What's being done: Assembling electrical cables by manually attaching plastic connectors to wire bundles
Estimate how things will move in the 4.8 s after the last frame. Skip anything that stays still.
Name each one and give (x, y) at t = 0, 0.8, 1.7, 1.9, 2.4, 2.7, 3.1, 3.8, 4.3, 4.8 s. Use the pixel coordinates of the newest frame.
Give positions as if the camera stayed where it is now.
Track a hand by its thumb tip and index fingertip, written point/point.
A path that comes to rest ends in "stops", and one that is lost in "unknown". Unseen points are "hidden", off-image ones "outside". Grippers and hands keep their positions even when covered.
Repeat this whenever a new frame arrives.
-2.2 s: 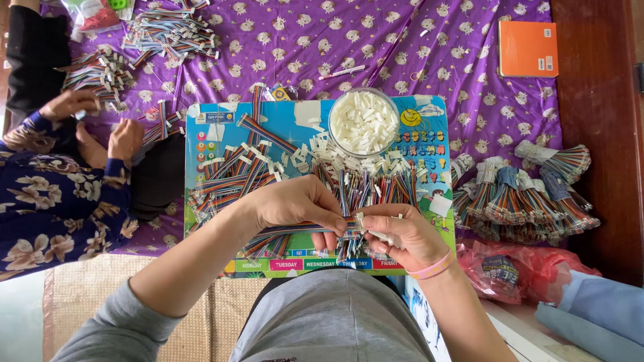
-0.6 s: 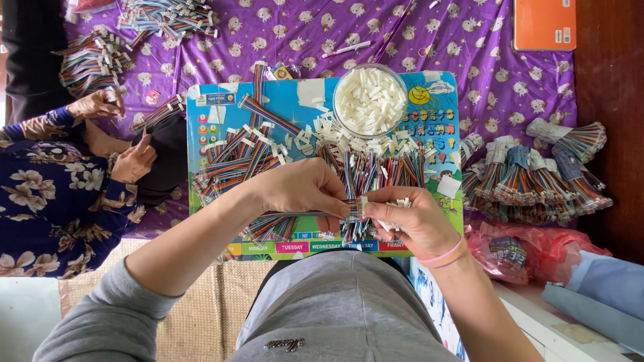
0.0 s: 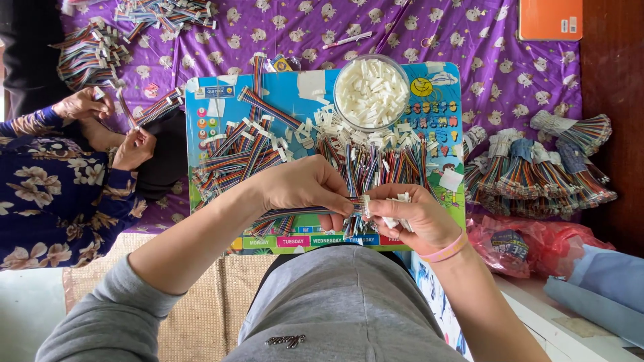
multicolored ribbon cable: (304, 210) (311, 210) (318, 207) (319, 201) (304, 199) (280, 188) (262, 189) stops
multicolored ribbon cable: hidden hidden hidden hidden hidden (425, 180) (424, 185) (370, 153) (351, 158) (351, 165)
handful of white plastic connectors: (397, 211) (396, 206) (387, 209) (392, 206) (396, 203) (397, 209) (399, 216) (401, 229) (391, 213) (387, 217)
white plastic connector: (365, 205) (363, 202) (355, 206) (359, 200) (345, 185) (319, 173) (291, 159) stops
left hand: (349, 212)/(351, 215) (353, 206)/(353, 219) (348, 210)/(352, 221) (344, 205)/(346, 219) (333, 189)/(337, 199) (305, 176)/(305, 151) (339, 185)/(344, 179) (379, 177)/(377, 183) (379, 188)/(381, 196) (371, 180)/(372, 187)
right hand: (370, 209)/(363, 201) (365, 206)/(363, 199) (356, 206)/(354, 202) (360, 205)/(359, 200) (377, 189)/(372, 189) (436, 202)/(437, 204) (426, 205)/(431, 209) (378, 207)/(368, 215) (362, 207)/(366, 227) (357, 214)/(368, 238)

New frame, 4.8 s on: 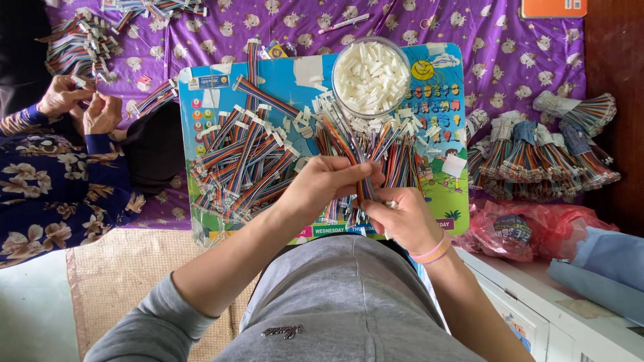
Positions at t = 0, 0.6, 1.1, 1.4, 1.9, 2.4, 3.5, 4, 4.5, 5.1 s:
multicolored ribbon cable: (353, 153) (338, 217) (333, 216) (329, 212) (321, 203) (317, 220) (307, 206) (310, 207) (315, 206) (322, 190)
handful of white plastic connectors: (391, 205) (407, 187) (405, 190) (403, 192) (391, 187) (378, 202) (400, 202) (401, 201) (399, 199) (395, 191)
white plastic connector: hidden hidden hidden hidden hidden (379, 179) (364, 197) (364, 195) (363, 196) (364, 182)
left hand: (374, 168)/(375, 175) (379, 178)/(379, 189) (374, 184)/(373, 191) (372, 179)/(373, 185) (357, 171)/(362, 178) (353, 207)/(357, 212) (351, 208)/(352, 208) (353, 202)/(353, 208) (349, 201)/(351, 215) (350, 187)/(350, 201)
right hand: (361, 203)/(373, 227) (375, 158)/(367, 162) (377, 156)/(371, 169) (376, 155)/(370, 181) (384, 164)/(367, 157) (361, 188)/(352, 184) (373, 204)/(366, 191) (365, 202)/(365, 192) (366, 203)/(365, 196) (362, 189)/(365, 184)

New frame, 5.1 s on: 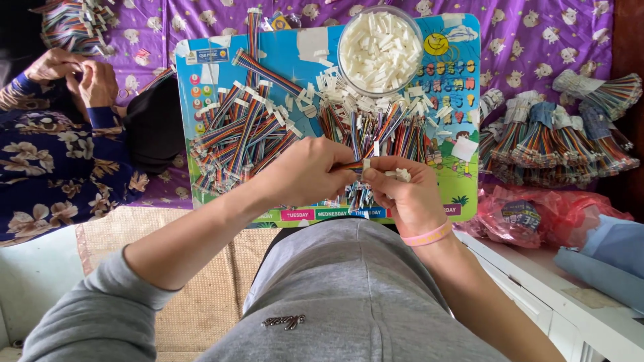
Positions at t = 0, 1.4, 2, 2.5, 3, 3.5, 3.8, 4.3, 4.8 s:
multicolored ribbon cable: hidden (385, 135) (363, 126) (351, 137) (349, 189) (341, 196) (333, 190) (326, 187) (326, 205)
handful of white plastic connectors: (399, 176) hidden (396, 203) (402, 191) (409, 178) (409, 182) (404, 189) (393, 173) (391, 185)
left hand: (351, 171)/(351, 186) (375, 163)/(367, 166) (380, 136)/(377, 159) (360, 124)/(369, 137) (379, 158)/(374, 171) (375, 165)/(374, 177) (373, 159)/(373, 169) (364, 160)/(366, 165) (368, 187)/(372, 188)
right hand: (364, 173)/(367, 168) (372, 182)/(366, 188) (367, 183)/(365, 188) (359, 194)/(362, 206) (392, 137)/(383, 166) (393, 136)/(390, 184) (383, 140)/(376, 157) (402, 143)/(372, 142) (377, 169)/(361, 157)

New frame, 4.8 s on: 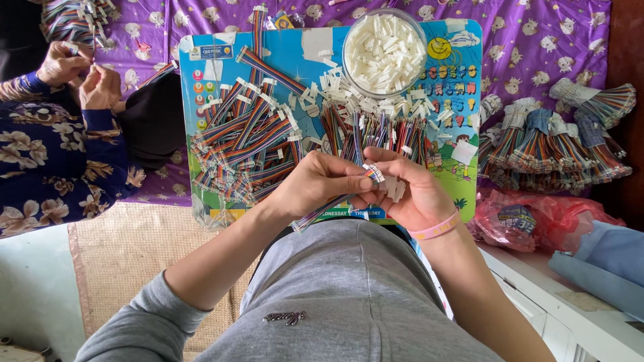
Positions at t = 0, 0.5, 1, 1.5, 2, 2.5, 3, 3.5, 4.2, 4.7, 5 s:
multicolored ribbon cable: (330, 203) (325, 199) (321, 196) (311, 196) (308, 195) (312, 193) (309, 194) (313, 194) (309, 220) (317, 190) (317, 185)
handful of white plastic connectors: (393, 185) (393, 182) (396, 189) (404, 200) (402, 201) (401, 198) (395, 192) (399, 191) (402, 207) (393, 190) (388, 188)
white plastic connector: hidden (390, 168) (375, 175) (372, 182) (371, 182) (371, 187) (363, 185) (368, 184) (369, 190) (366, 185) (362, 181)
left hand: (372, 186)/(376, 187) (369, 186)/(371, 187) (365, 185)/(368, 187) (358, 196)/(361, 193) (357, 194)/(359, 193) (357, 189)/(362, 190) (355, 193)/(361, 196) (352, 191)/(359, 198) (351, 184)/(358, 192) (348, 183)/(355, 194) (352, 179)/(347, 199)
right hand: (381, 169)/(364, 157) (376, 184)/(370, 169) (374, 183)/(368, 171) (380, 184)/(370, 175) (377, 185)/(369, 176) (375, 189)/(373, 179) (366, 192)/(366, 182) (370, 190)/(369, 179) (375, 192)/(369, 184) (367, 189)/(366, 183) (362, 186)/(360, 183)

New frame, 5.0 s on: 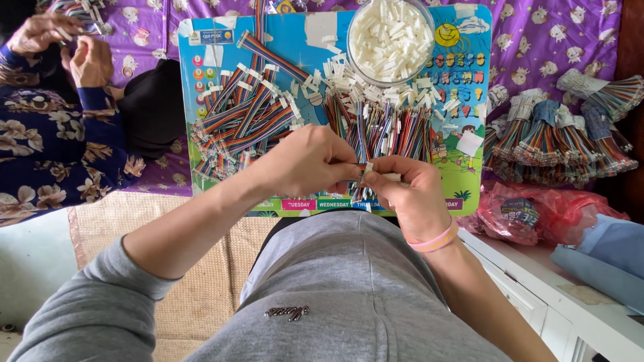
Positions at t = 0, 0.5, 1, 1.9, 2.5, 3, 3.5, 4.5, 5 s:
multicolored ribbon cable: (322, 173) (324, 164) (261, 148) (246, 140) (246, 140) hidden hidden hidden hidden
multicolored ribbon cable: hidden hidden hidden (374, 115) (360, 115) (349, 119) (346, 179) (335, 187) (328, 188)
handful of white plastic connectors: (392, 178) (390, 172) (394, 183) (402, 204) hidden hidden (415, 175) (406, 179) (395, 184)
white plastic connector: (368, 169) (366, 157) (295, 124) (282, 103) (282, 103) hidden hidden hidden hidden
left hand: (357, 168)/(351, 188) (355, 162)/(346, 175) (303, 138)/(296, 118) (368, 144)/(369, 148) (381, 155)/(383, 164) (357, 109)/(367, 119) (381, 139)/(378, 153) (376, 156)/(375, 169) (373, 158)/(372, 165)
right hand: (366, 175)/(364, 173) (365, 165)/(364, 161) (408, 151)/(407, 172) (374, 168)/(376, 189) (371, 171)/(378, 196) (363, 180)/(378, 207) (388, 127)/(376, 132) (373, 129)/(364, 138) (372, 130)/(362, 141)

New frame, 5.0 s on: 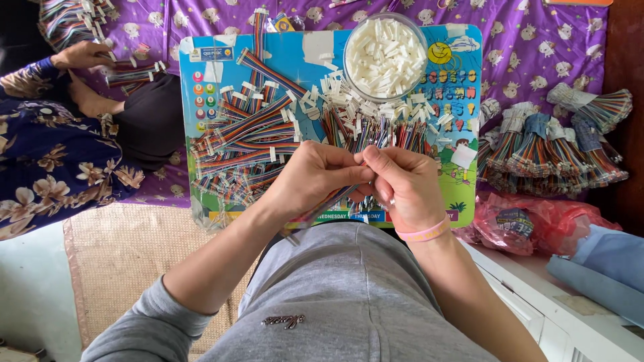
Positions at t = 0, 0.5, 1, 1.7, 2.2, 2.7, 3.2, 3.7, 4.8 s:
multicolored ribbon cable: (327, 204) (326, 209) (320, 206) (308, 195) (309, 196) (308, 201) (316, 201) (318, 206) (264, 160)
handful of white plastic connectors: (392, 200) (389, 188) (394, 182) (409, 193) (410, 196) (406, 195) (394, 197) (387, 206) (431, 177)
white plastic connector: hidden hidden hidden (372, 188) (371, 192) (366, 194) (364, 194) (358, 205) hidden
left hand: (371, 175)/(370, 182) (363, 193)/(366, 200) (360, 198)/(364, 202) (357, 199)/(360, 199) (358, 201)/(362, 203) (353, 202)/(359, 203) (354, 202)/(355, 212) (347, 207)/(343, 225) (294, 156)/(287, 131)
right hand: (370, 148)/(359, 158) (374, 164)/(368, 155) (361, 179)/(354, 171) (378, 195)/(369, 178) (377, 199)/(367, 182) (373, 199)/(367, 186) (362, 199)/(362, 191) (358, 205)/(357, 203) (437, 141)/(412, 156)

